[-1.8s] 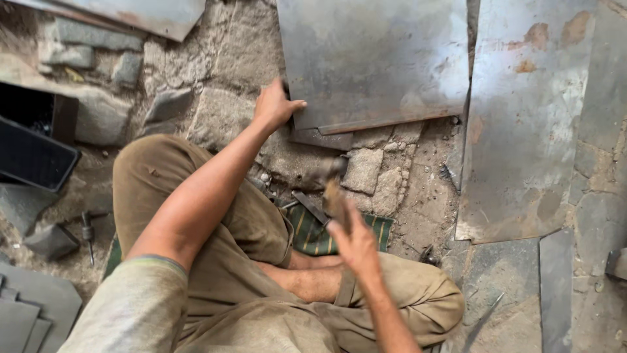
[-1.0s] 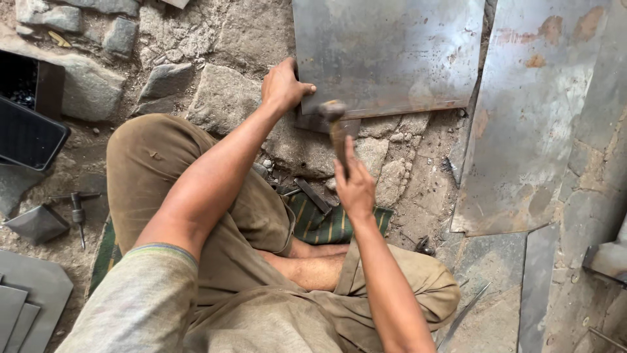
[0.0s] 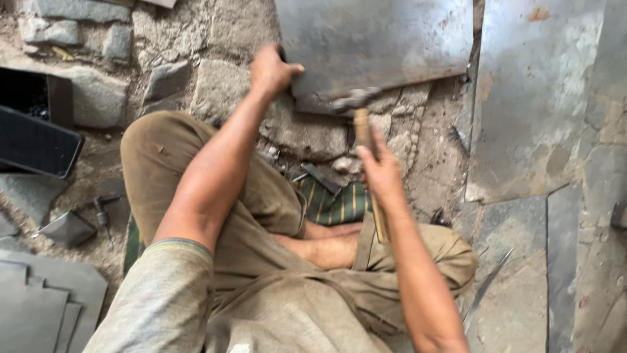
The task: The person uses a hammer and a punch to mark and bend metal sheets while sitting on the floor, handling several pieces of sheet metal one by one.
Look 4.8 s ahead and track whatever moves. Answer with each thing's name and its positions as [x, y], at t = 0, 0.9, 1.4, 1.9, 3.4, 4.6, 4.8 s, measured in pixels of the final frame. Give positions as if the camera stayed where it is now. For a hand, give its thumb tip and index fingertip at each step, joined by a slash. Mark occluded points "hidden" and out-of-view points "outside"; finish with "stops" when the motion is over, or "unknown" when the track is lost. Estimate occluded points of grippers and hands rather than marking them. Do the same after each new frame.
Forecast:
ball-peen hammer with wooden handle: [364, 142] [392, 185] [392, 185] [392, 185] [427, 175] [362, 189] [485, 179]
large metal sheet with notched corners: [374, 44] [359, 44] [345, 51] [336, 60] [340, 62] stops
slim steel punch: hidden hidden hidden hidden [366, 181] [285, 92] [295, 92]
small round hollow metal die: hidden [317, 139] [282, 112] stops
left hand: [297, 66]/[281, 50] [251, 113]/[238, 110] [255, 76]/[242, 69] [245, 90]/[227, 86] [359, 177]/[355, 171] [294, 95]/[288, 88] [298, 106]/[293, 99]
right hand: [363, 152]/[377, 130] [307, 144]/[313, 129] [321, 132]/[332, 117] [388, 189]/[411, 178] [429, 180]/[423, 179] [350, 216]/[354, 205] [441, 227]/[426, 201]

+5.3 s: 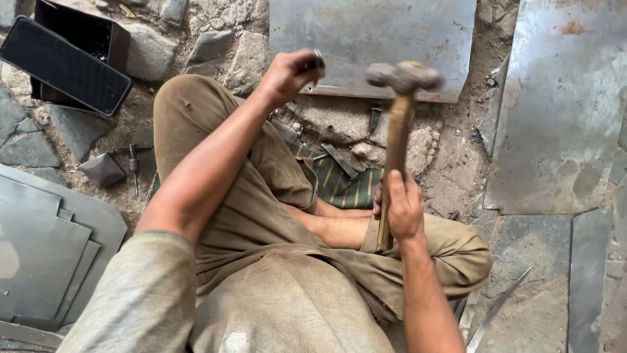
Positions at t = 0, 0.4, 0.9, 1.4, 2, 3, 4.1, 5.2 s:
ball-peen hammer with wooden handle: [397, 147] [376, 167] [504, 168] [384, 174] [368, 193] [370, 192] [577, 231] [537, 176]
large metal sheet with notched corners: [372, 47] [382, 45] [407, 40] [380, 34] [326, 41] [391, 42] [386, 43] [408, 42]
slim steel punch: [316, 65] [273, 58] [314, 54] [281, 36] [198, 18] [289, 59] [336, 84] [313, 61]
left hand: [322, 73]/[322, 73] [291, 78]/[277, 76] [328, 70]/[312, 67] [291, 54]/[272, 54] [216, 41]/[200, 48] [297, 77]/[277, 76] [339, 93]/[331, 87] [327, 76]/[309, 70]
right hand: [396, 175]/[383, 182] [378, 182]/[368, 192] [419, 159]/[406, 153] [389, 179]/[373, 196] [375, 187]/[357, 203] [377, 186]/[358, 202] [485, 224]/[459, 192] [434, 166]/[427, 154]

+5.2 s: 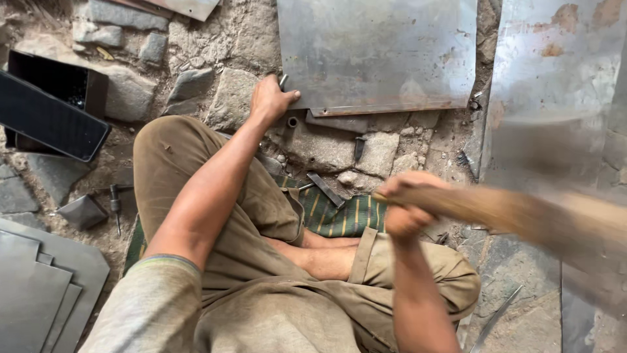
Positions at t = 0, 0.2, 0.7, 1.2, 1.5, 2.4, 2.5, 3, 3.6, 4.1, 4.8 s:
ball-peen hammer with wooden handle: [505, 211] [359, 151] [359, 154] [355, 148] [377, 170] [376, 186] [378, 187] [380, 195] [398, 211] [500, 220] [361, 168]
large metal sheet with notched corners: [377, 55] [377, 54] [385, 51] [388, 50] [336, 48] [284, 54] [285, 53] [279, 50] [268, 60] stops
slim steel punch: [283, 80] [285, 80] [299, 77] [303, 79] [228, 48] [139, 35] [142, 35] [135, 39] [276, 82] [293, 96] [238, 98]
left hand: [299, 94]/[280, 89] [300, 89]/[282, 85] [313, 90]/[297, 85] [316, 93]/[301, 86] [238, 70]/[223, 69] [167, 53]/[148, 53] [166, 52]/[144, 52] [159, 55]/[144, 62] [281, 76]/[269, 70] [297, 106]/[293, 98] [255, 88]/[252, 95]
right hand: [405, 194]/[398, 180] [361, 168]/[361, 177] [361, 167]/[361, 173] [356, 162]/[363, 162] [381, 178]/[366, 197] [388, 192]/[364, 205] [389, 193]/[365, 206] [392, 199]/[368, 211] [410, 223]/[382, 231] [452, 271]/[428, 241] [362, 190]/[352, 197]

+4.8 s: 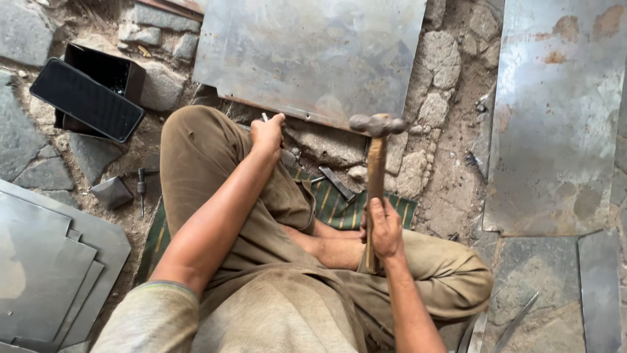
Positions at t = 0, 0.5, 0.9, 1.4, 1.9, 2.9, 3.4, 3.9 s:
ball-peen hammer with wooden handle: [375, 181] [529, 227] [376, 166] [397, 199] [392, 203] [495, 209] [385, 187] [532, 236]
large metal sheet with notched corners: [308, 57] [316, 46] [308, 47] [268, 50] [275, 52] [275, 62] [275, 62] [299, 59]
slim steel punch: [265, 119] [275, 112] [270, 107] [250, 97] [245, 100] [314, 120] [258, 110] [300, 108]
left hand: [281, 111]/[278, 116] [295, 112]/[290, 118] [286, 101]/[281, 105] [269, 100]/[262, 103] [260, 99]/[253, 98] [318, 125]/[311, 118] [275, 109]/[268, 108] [316, 109]/[299, 113]
right hand: [376, 201]/[366, 209] [431, 215]/[424, 184] [374, 183]/[365, 192] [401, 213]/[381, 222] [397, 216]/[378, 225] [395, 208]/[388, 197] [386, 205]/[373, 213] [420, 188]/[408, 167]

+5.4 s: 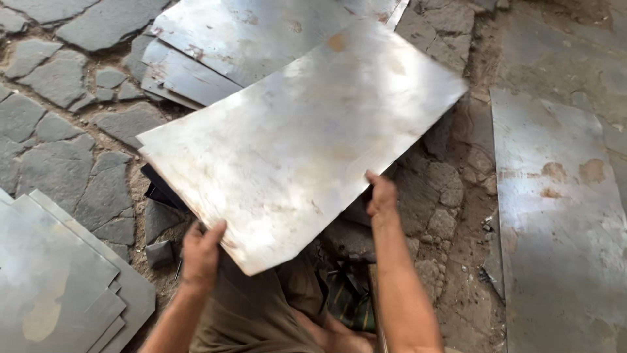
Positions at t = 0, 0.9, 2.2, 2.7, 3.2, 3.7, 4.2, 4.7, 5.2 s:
ball-peen hammer with wooden handle: hidden [371, 305] [357, 295] [378, 278] [508, 323] [388, 253] [512, 298] [369, 230] [366, 300]
large metal sheet with notched corners: [304, 142] [424, 167] [425, 173] [426, 172] [426, 172] [426, 172] [444, 168] [443, 166] [411, 158]
slim steel punch: [201, 226] [292, 157] [288, 156] [321, 168] [336, 180] [299, 150] [324, 167] [321, 163] [260, 129]
left hand: [223, 221]/[223, 222] [300, 164]/[293, 162] [294, 159]/[290, 159] [326, 159]/[324, 166] [338, 186]/[333, 181] [311, 159]/[306, 160] [333, 176]/[324, 175] [332, 174]/[324, 173] [278, 135]/[273, 133]
right hand: [368, 171]/[366, 172] [407, 222]/[403, 226] [356, 283]/[347, 287] [365, 289]/[364, 283] [469, 298]/[444, 254] [384, 263]/[375, 268] [407, 251]/[402, 239] [371, 239]/[368, 251] [375, 286]/[357, 301]

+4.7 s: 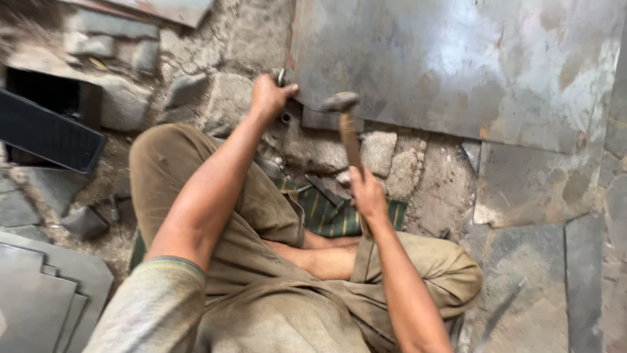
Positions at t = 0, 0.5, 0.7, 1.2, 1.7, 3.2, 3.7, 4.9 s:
ball-peen hammer with wooden handle: [352, 152] [356, 222] [354, 219] [354, 219] [352, 220] [368, 184] [533, 239] [320, 235]
large metal sheet with notched corners: [446, 65] [404, 61] [391, 73] [376, 80] [367, 77] [356, 75] [379, 76] [334, 51]
slim steel punch: [281, 77] [177, 42] [160, 40] [133, 42] [191, 44] [237, 101] [268, 90] [169, 42]
left hand: [298, 91]/[287, 90] [207, 46]/[199, 44] [184, 48]/[174, 48] [156, 43]/[139, 47] [197, 49]/[198, 47] [257, 97]/[253, 102] [288, 94]/[284, 102] [193, 39]/[196, 52]
right hand: [357, 174]/[354, 184] [365, 217]/[348, 235] [365, 214]/[347, 232] [365, 216]/[348, 234] [364, 215]/[347, 233] [374, 208]/[364, 216] [404, 194]/[399, 167] [421, 161]/[408, 157]

